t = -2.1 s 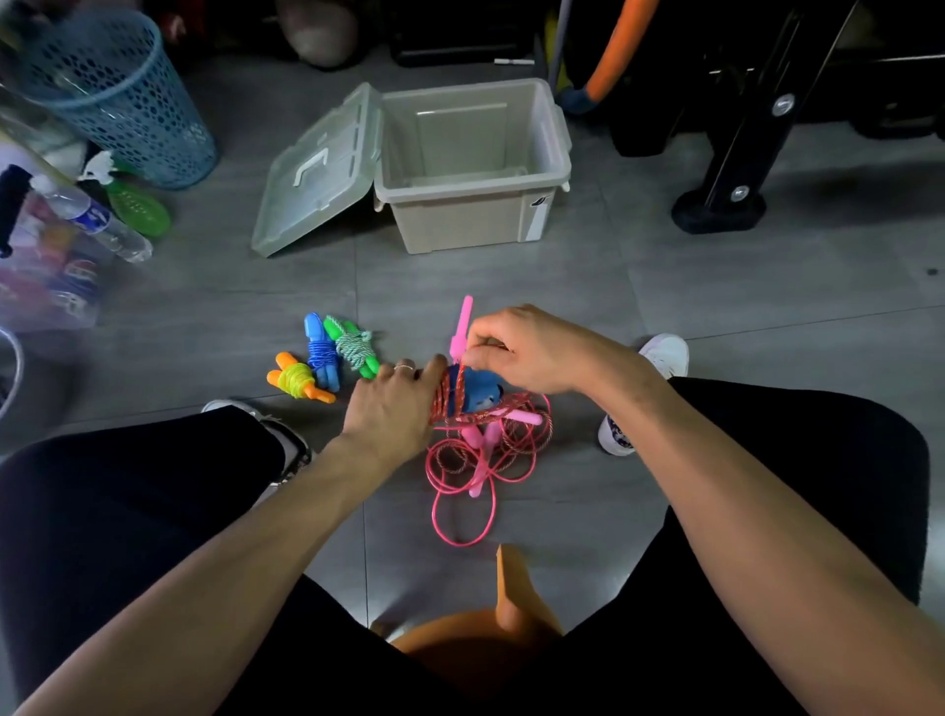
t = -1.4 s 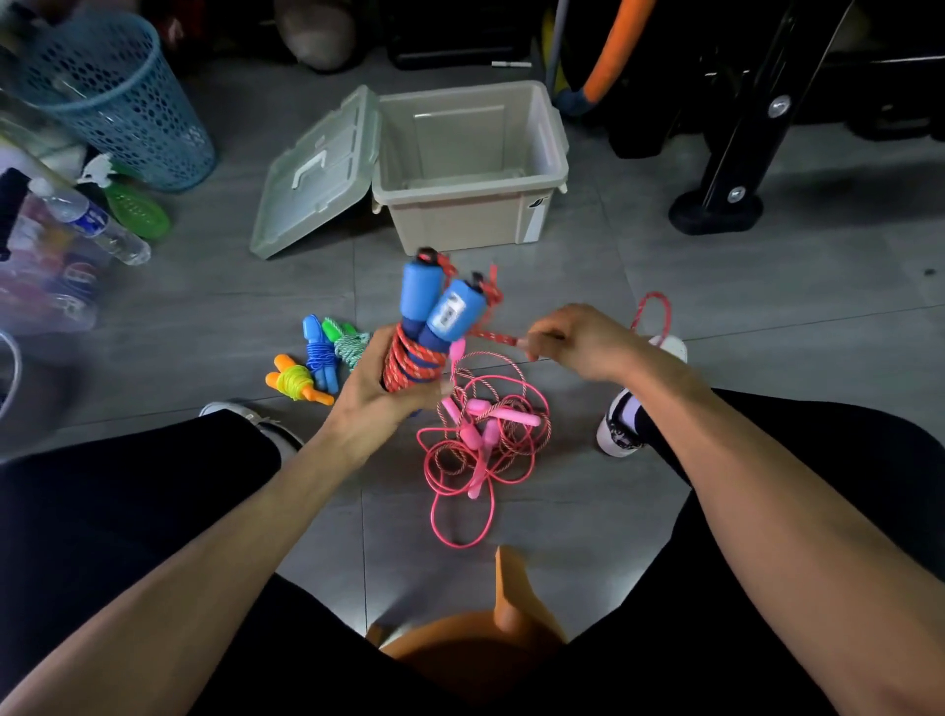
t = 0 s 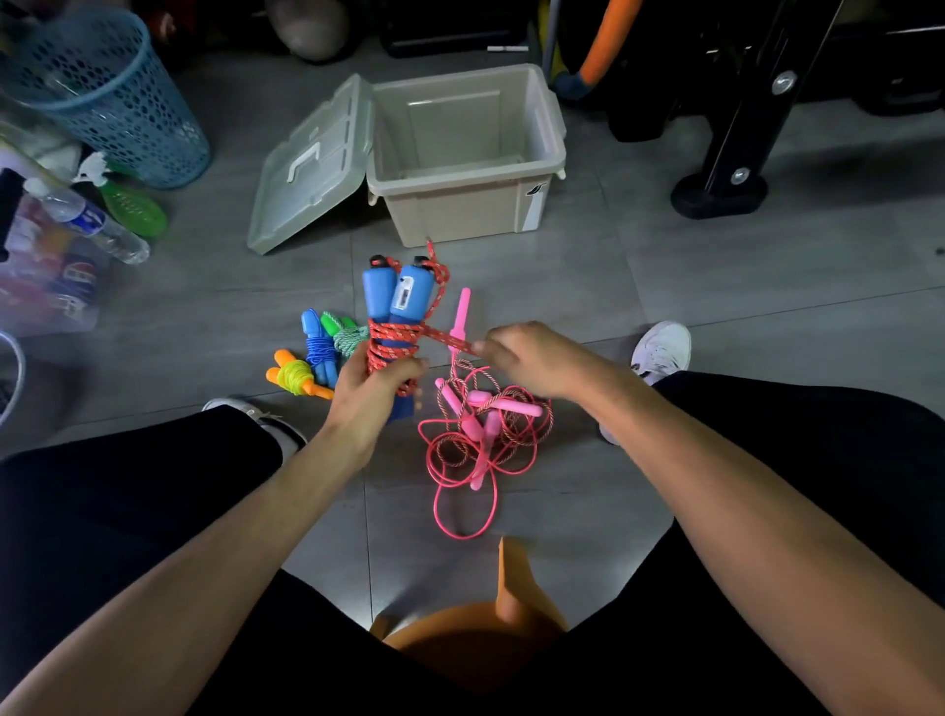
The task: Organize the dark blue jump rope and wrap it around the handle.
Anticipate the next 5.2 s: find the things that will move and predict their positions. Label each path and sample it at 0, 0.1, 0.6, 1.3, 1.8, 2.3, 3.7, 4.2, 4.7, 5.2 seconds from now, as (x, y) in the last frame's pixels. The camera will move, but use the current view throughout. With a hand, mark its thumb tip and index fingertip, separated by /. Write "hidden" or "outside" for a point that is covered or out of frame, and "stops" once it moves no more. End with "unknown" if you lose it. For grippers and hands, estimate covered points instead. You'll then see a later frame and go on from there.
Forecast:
dark blue jump rope with red patterned cord: (396, 332) (392, 335) (369, 315) (455, 331) (440, 329) (435, 330) (432, 319) (439, 313) (422, 296) (431, 308)
left hand: (424, 367)/(414, 357) (417, 370)/(404, 365) (397, 350)/(396, 349) (463, 372)/(430, 331) (455, 374)/(421, 329) (447, 365)/(413, 320) (452, 364)/(428, 291) (441, 352)/(422, 279) (441, 335)/(413, 287) (448, 343)/(416, 281)
right hand: (474, 342)/(503, 373) (454, 353)/(477, 374) (464, 378)/(472, 393) (470, 310)/(495, 330) (454, 322)/(457, 311) (440, 330)/(450, 319) (453, 318)/(466, 309) (468, 273)/(470, 267) (480, 248)/(500, 252) (462, 291)/(462, 274)

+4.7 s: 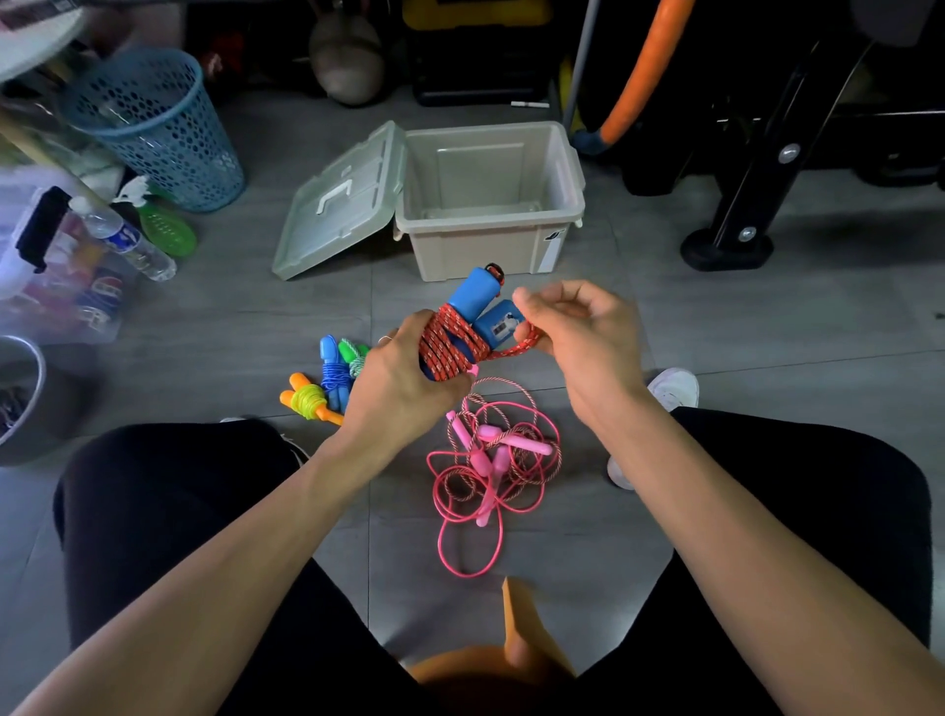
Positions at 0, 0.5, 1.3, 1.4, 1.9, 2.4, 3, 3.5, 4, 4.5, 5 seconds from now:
dark blue jump rope with red patterned cord: (456, 335) (464, 347) (459, 340) (455, 339) (466, 342) (467, 325) (488, 345) (489, 368) (480, 388) (375, 392) (427, 328)
left hand: (471, 373)/(446, 326) (477, 381)/(450, 321) (465, 370)/(451, 324) (463, 373)/(454, 330) (488, 380)/(466, 312) (463, 333)/(462, 323) (458, 339)/(452, 339) (435, 339)/(447, 338) (479, 406)/(479, 390) (389, 390)/(383, 401) (398, 360)/(395, 357)
right hand: (516, 295)/(535, 300) (494, 333)/(496, 317) (482, 349)/(478, 321) (484, 349)/(475, 323) (496, 354)/(487, 327) (480, 339)/(496, 316) (501, 283)/(518, 316) (516, 311)/(538, 339) (486, 308)/(510, 333) (450, 375)/(459, 385) (464, 376)/(467, 384)

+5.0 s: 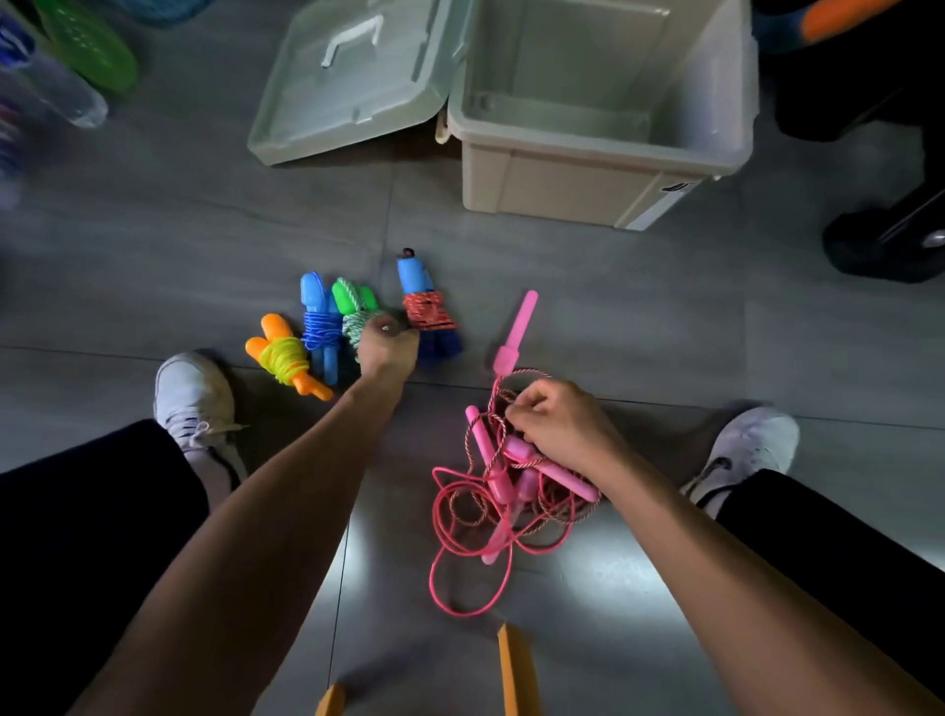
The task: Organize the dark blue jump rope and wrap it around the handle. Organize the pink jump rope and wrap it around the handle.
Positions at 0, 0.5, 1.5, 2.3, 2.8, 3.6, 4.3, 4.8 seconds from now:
pink jump rope with solid pink cord: (480, 499) (480, 489) (514, 485) (505, 517) (498, 368) (508, 413) (540, 404) (580, 420)
left hand: (414, 333)/(411, 327) (507, 355)/(507, 363) (488, 474)/(505, 445) (499, 583)/(565, 531) (336, 391)/(357, 381) (379, 422)/(380, 439) (558, 519)/(564, 510) (624, 572)/(648, 543)
right hand: (513, 406)/(515, 417) (595, 400)/(587, 401) (628, 505)/(611, 489) (580, 602)/(565, 506) (669, 581)/(657, 623) (830, 627)/(799, 652) (655, 564)/(670, 606) (680, 560)/(675, 599)

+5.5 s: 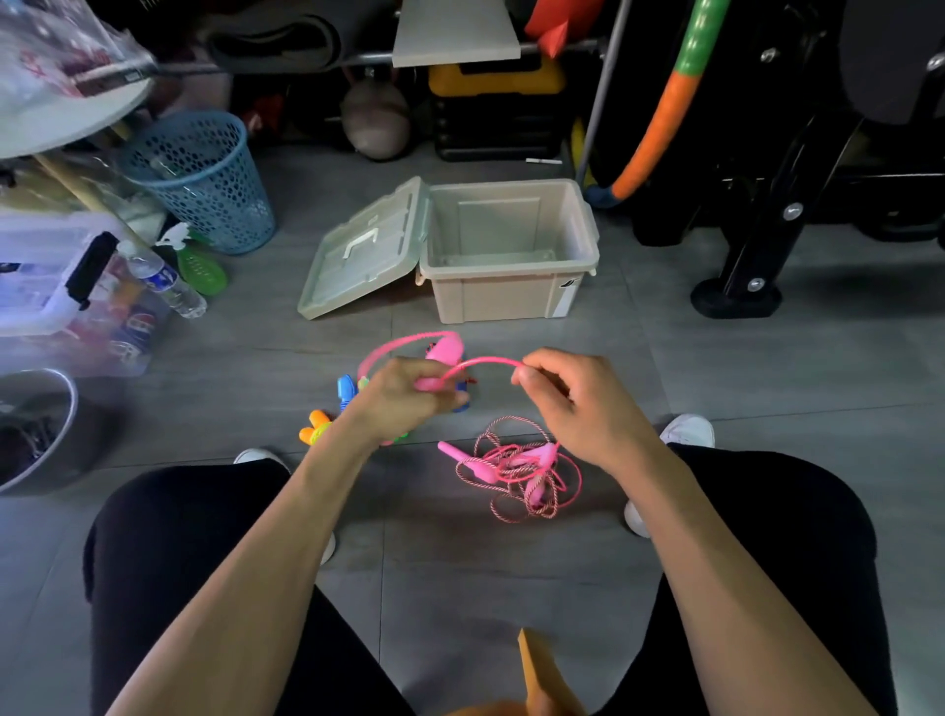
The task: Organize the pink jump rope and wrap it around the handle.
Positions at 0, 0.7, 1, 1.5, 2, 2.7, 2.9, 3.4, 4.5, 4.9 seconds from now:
pink jump rope with solid pink cord: (450, 363) (436, 351) (459, 379) (457, 370) (491, 359) (469, 387) (500, 376) (465, 407) (460, 372) (476, 408)
pink jump rope with striped braided cord: (502, 466) (502, 466) (502, 466) (502, 466) (502, 466) (502, 466) (502, 466) (502, 466) (502, 466) (505, 493)
left hand: (462, 401)/(467, 393) (420, 357)/(420, 368) (487, 399)/(489, 381) (430, 383)/(439, 391) (489, 381)/(488, 360) (456, 407)/(461, 390) (510, 400)/(510, 395) (438, 411)/(445, 401) (431, 350)/(439, 355) (494, 425)/(493, 405)
right hand: (522, 367)/(519, 390) (544, 388)/(553, 415) (522, 373)/(522, 404) (545, 394)/(542, 418) (514, 385)/(510, 413) (547, 379)/(546, 398) (521, 386)/(523, 406) (538, 369)/(535, 391) (529, 398)/(545, 426) (526, 398)/(523, 422)

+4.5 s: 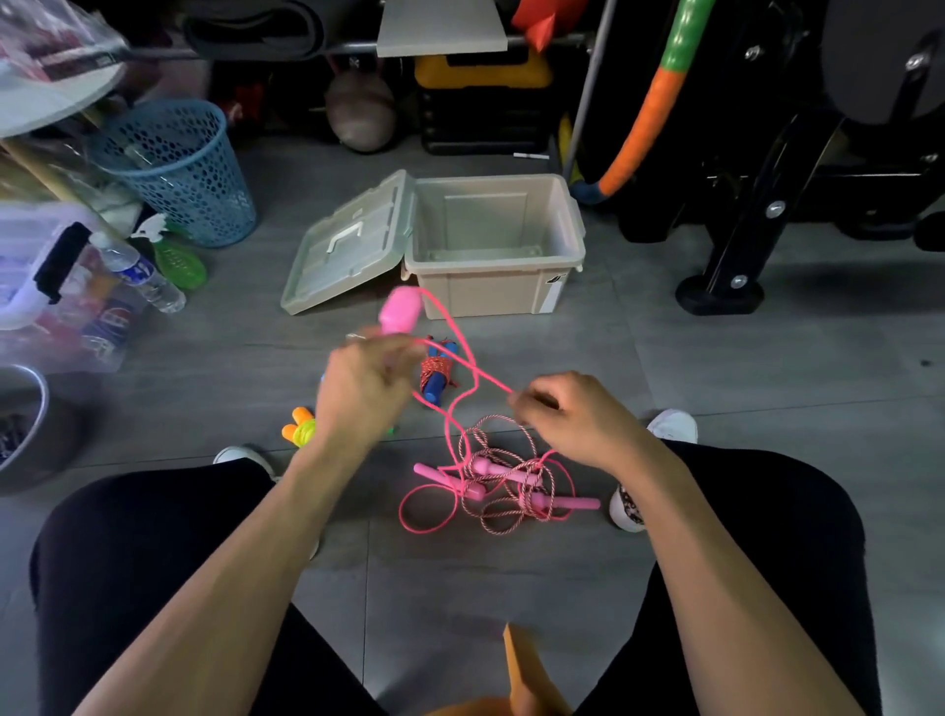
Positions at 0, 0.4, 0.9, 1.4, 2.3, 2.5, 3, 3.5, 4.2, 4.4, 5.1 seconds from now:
pink jump rope with solid pink cord: (443, 369) (459, 405) (431, 396) (441, 368) (416, 385) (426, 401) (470, 386) (469, 396) (457, 390) (427, 367) (447, 354)
pink jump rope with striped braided cord: (493, 477) (488, 491) (489, 486) (489, 486) (488, 478) (492, 470) (502, 484) (508, 489) (513, 487) (516, 489) (513, 497)
left hand: (413, 346)/(422, 352) (478, 422)/(477, 402) (384, 397)/(386, 399) (425, 346)/(433, 346) (387, 347)/(394, 353) (445, 408)/(440, 388) (467, 385)/(477, 381) (484, 404)/(481, 402) (472, 407)/(469, 397) (421, 367)/(430, 363) (448, 348)/(453, 350)
right hand: (512, 395)/(529, 423) (510, 396)/(507, 419) (537, 392)/(544, 419) (513, 395)/(537, 427) (521, 406)/(519, 426) (520, 367)/(511, 387) (496, 391)/(499, 413) (496, 394)/(500, 414) (487, 376)/(489, 401) (499, 389)/(518, 410) (501, 378)/(513, 389)

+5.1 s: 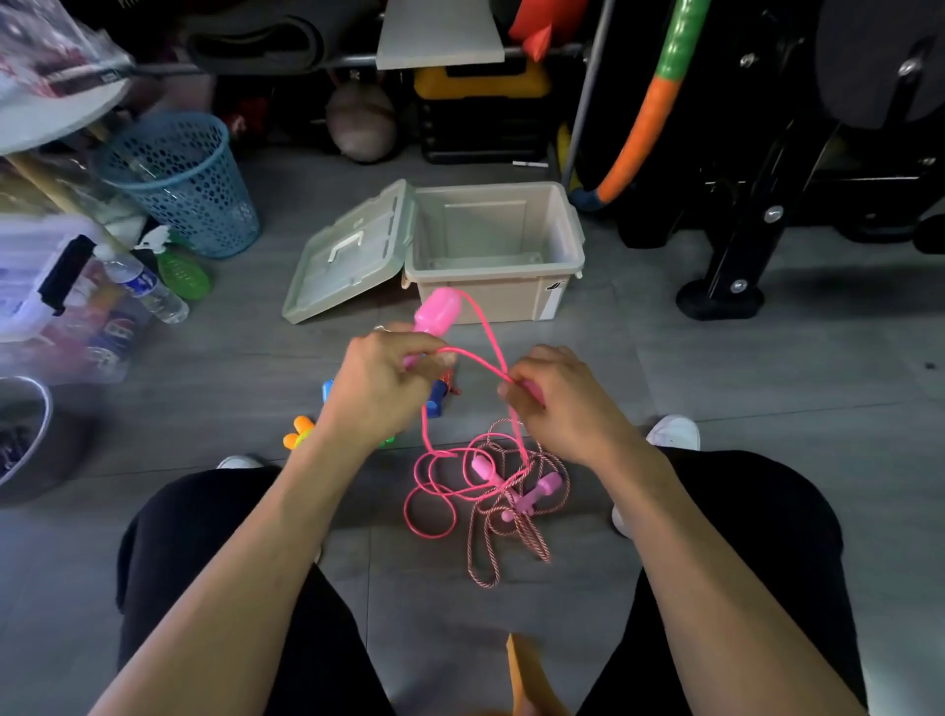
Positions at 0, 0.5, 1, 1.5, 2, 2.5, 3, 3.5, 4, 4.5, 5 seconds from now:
pink jump rope with solid pink cord: (446, 362) (456, 411) (493, 395) (493, 420) (487, 416) (473, 412) (472, 405) (451, 370) (400, 357) (438, 394) (496, 440)
left hand: (447, 355)/(451, 358) (413, 394)/(431, 350) (490, 399)/(481, 389) (456, 439)/(476, 404) (454, 431)/(447, 402) (480, 447)/(459, 464) (472, 431)/(456, 442) (457, 404)/(443, 421) (424, 363)/(439, 388) (446, 383)/(418, 423) (508, 410)/(475, 445)
right hand: (500, 385)/(512, 396) (520, 397)/(512, 384) (514, 383)/(522, 384) (511, 360)/(508, 390) (515, 371)/(514, 393) (540, 369)/(541, 396) (550, 362)/(552, 400) (530, 381)/(538, 428) (464, 453)/(476, 478) (461, 501)/(473, 506) (519, 430)/(515, 438)

